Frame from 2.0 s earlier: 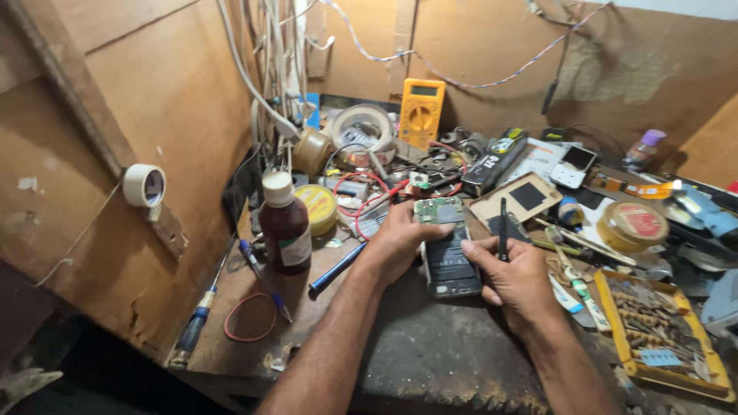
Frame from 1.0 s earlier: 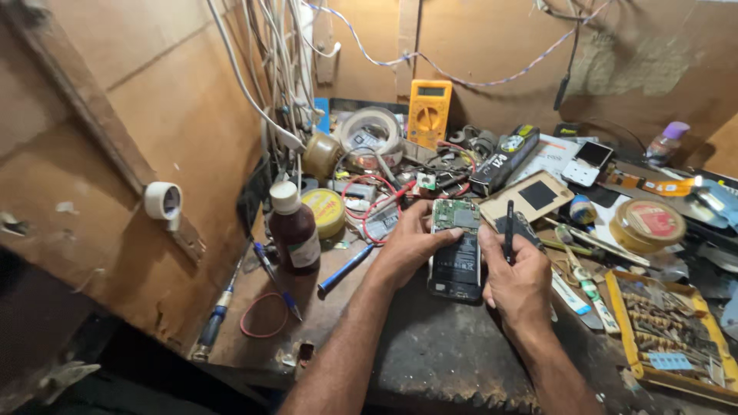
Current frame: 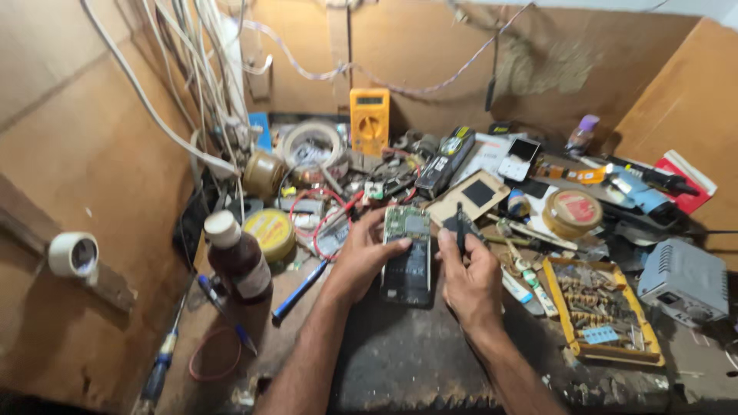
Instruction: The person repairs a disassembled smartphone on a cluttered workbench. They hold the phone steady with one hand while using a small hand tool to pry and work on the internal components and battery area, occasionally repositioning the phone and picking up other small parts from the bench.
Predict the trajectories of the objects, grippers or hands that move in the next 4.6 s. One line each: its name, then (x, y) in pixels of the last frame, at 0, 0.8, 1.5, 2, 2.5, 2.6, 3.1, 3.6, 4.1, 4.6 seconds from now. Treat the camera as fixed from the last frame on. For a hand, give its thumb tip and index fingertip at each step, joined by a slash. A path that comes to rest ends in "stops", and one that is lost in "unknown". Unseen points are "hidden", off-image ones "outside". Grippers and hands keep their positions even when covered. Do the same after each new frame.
black pry tool: (460, 228) (551, 258) hidden hidden hidden hidden hidden hidden (562, 264) (562, 264)
black motherboard cover plate: (467, 227) (467, 227) (466, 224) (488, 195) (427, 219) (424, 226) (418, 229) (418, 230) (411, 228) (408, 228)
left hand: (409, 244)/(408, 212) (398, 243)/(395, 204) (403, 246)/(404, 205) (405, 244)/(405, 215) (408, 251)/(418, 213) (408, 251)/(420, 213) (411, 251)/(421, 219) (413, 249)/(420, 220) (400, 218)/(407, 215) (392, 205)/(403, 218)
right hand: (446, 236)/(439, 248) (543, 252)/(549, 241) (466, 240)/(489, 214) (504, 197)/(505, 194) (449, 211)/(446, 205) (444, 215)/(442, 212) (438, 216)/(435, 213) (438, 214)/(440, 209) (437, 214)/(432, 217) (425, 215)/(420, 229)

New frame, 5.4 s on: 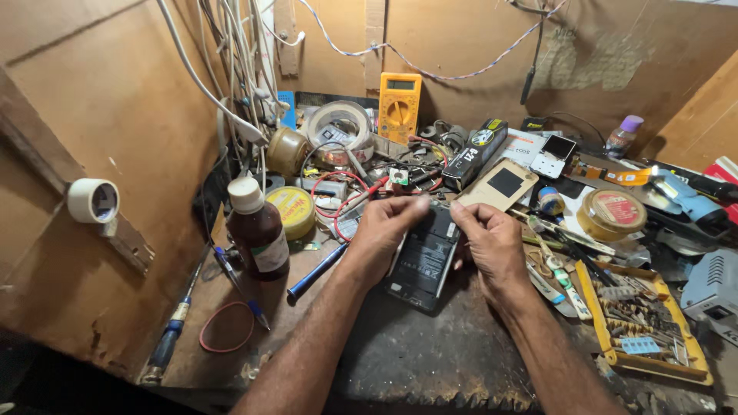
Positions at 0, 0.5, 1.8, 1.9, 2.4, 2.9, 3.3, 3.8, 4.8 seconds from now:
disassembled smartphone: (426, 256) (424, 255) (418, 265) (419, 265) (429, 275) stops
black motherboard cover plate: (437, 221) (436, 219) (434, 235) (436, 235) (452, 246) stops
left hand: (423, 204)/(435, 212) (420, 210)/(426, 209) (426, 229)/(428, 229) (428, 230)/(431, 228) (444, 240)/(447, 233) stops
right hand: (456, 206)/(450, 223) (441, 221)/(441, 224) (463, 250)/(470, 243) (462, 253)/(470, 246) (483, 227)/(484, 229) (447, 212)/(445, 217) (446, 216)/(445, 218) (446, 218)/(446, 220) (503, 212)/(504, 208)

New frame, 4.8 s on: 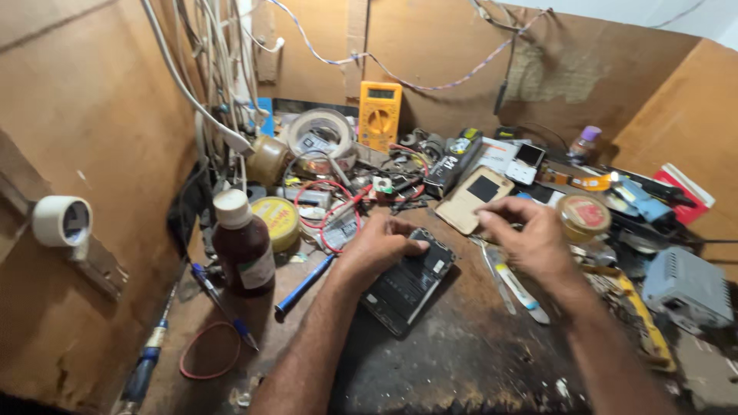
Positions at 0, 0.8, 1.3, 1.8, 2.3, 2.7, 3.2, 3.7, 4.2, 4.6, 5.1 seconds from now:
yellow precision screwdriver: hidden hidden (548, 187) (525, 199) (468, 189) (470, 191) (460, 197) (458, 198) (457, 197) stops
right hand: (481, 217)/(481, 214) (513, 235)/(515, 227) (546, 173)/(537, 176) (505, 199)/(497, 186) (467, 187)/(466, 181) (456, 197)/(497, 154) (448, 205)/(480, 164) (447, 205)/(477, 164) (446, 206)/(474, 166) (440, 207)/(467, 169) (435, 196)/(459, 180)

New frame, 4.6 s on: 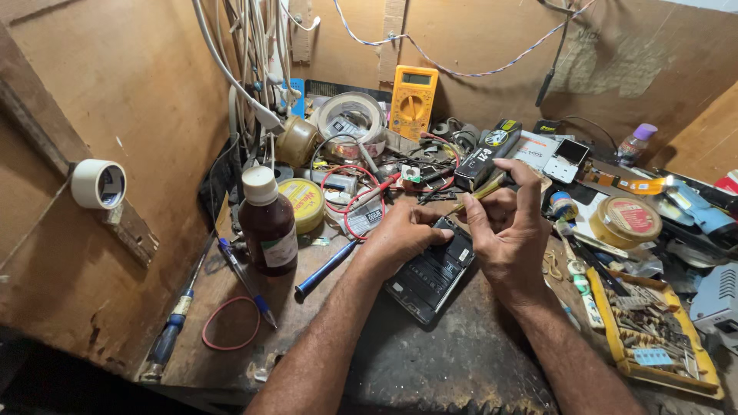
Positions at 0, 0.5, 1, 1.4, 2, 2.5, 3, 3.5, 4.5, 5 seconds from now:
yellow precision screwdriver: (483, 190) (481, 189) (482, 181) stops
left hand: (450, 237)/(456, 223) (450, 238)/(452, 231) (452, 235)/(454, 225) (452, 235)/(450, 219) (454, 236)/(457, 219) (449, 233)/(443, 216) (454, 235)/(453, 220) (452, 233)/(443, 215) (451, 235)/(446, 224) (449, 235)/(445, 225)
right hand: (468, 200)/(500, 161) (463, 188)/(490, 173) (460, 186)/(481, 170) (451, 181)/(469, 161) (457, 185)/(480, 164) (454, 187)/(475, 163) (458, 189)/(472, 159) (458, 185)/(481, 167) (459, 189)/(475, 162) (453, 191)/(473, 170)

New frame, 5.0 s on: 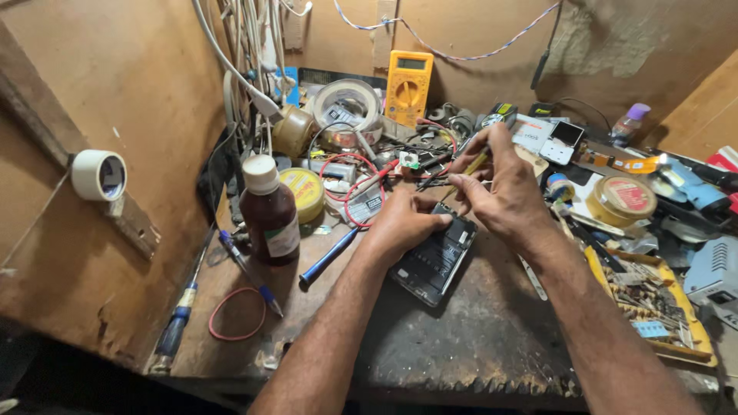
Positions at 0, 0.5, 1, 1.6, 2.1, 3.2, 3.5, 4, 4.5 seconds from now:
black motherboard cover plate: (458, 227) (452, 224) (445, 221) (435, 215) stops
yellow precision screwdriver: (475, 164) (469, 165) (465, 169) (547, 219) (507, 231) (476, 219) (475, 221) (482, 218) (474, 221)
left hand: (447, 222)/(442, 212) (452, 222)/(448, 210) (438, 216)/(439, 209) (447, 222)/(437, 199) (437, 217)/(436, 197) (439, 213)/(438, 197) (438, 213)/(435, 196) stops
right hand: (451, 177)/(470, 156) (444, 166)/(470, 150) (448, 175)/(466, 149) (523, 215)/(523, 217) (486, 237)/(498, 222) (457, 220)/(465, 215) (454, 224)/(467, 219) (462, 220)/(460, 217) (452, 223)/(464, 219)

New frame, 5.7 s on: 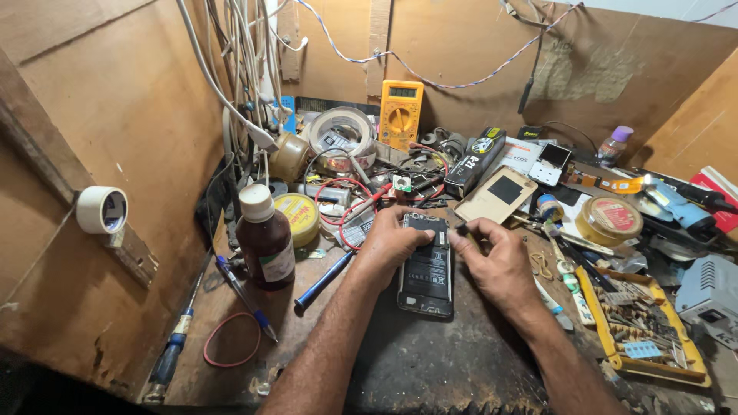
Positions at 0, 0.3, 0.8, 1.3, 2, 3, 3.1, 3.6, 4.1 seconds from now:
yellow precision screwdriver: (470, 236) (516, 215) (514, 214) (488, 221) (487, 221) (487, 221) (487, 221) (487, 218) (484, 210)
right hand: (451, 238)/(457, 240) (502, 213)/(494, 219) (502, 214)/(515, 210) (478, 225)/(511, 190) (475, 226)/(506, 191) (476, 225)/(504, 191) (476, 225)/(504, 192) (471, 217)/(496, 196) (467, 216)/(476, 190)

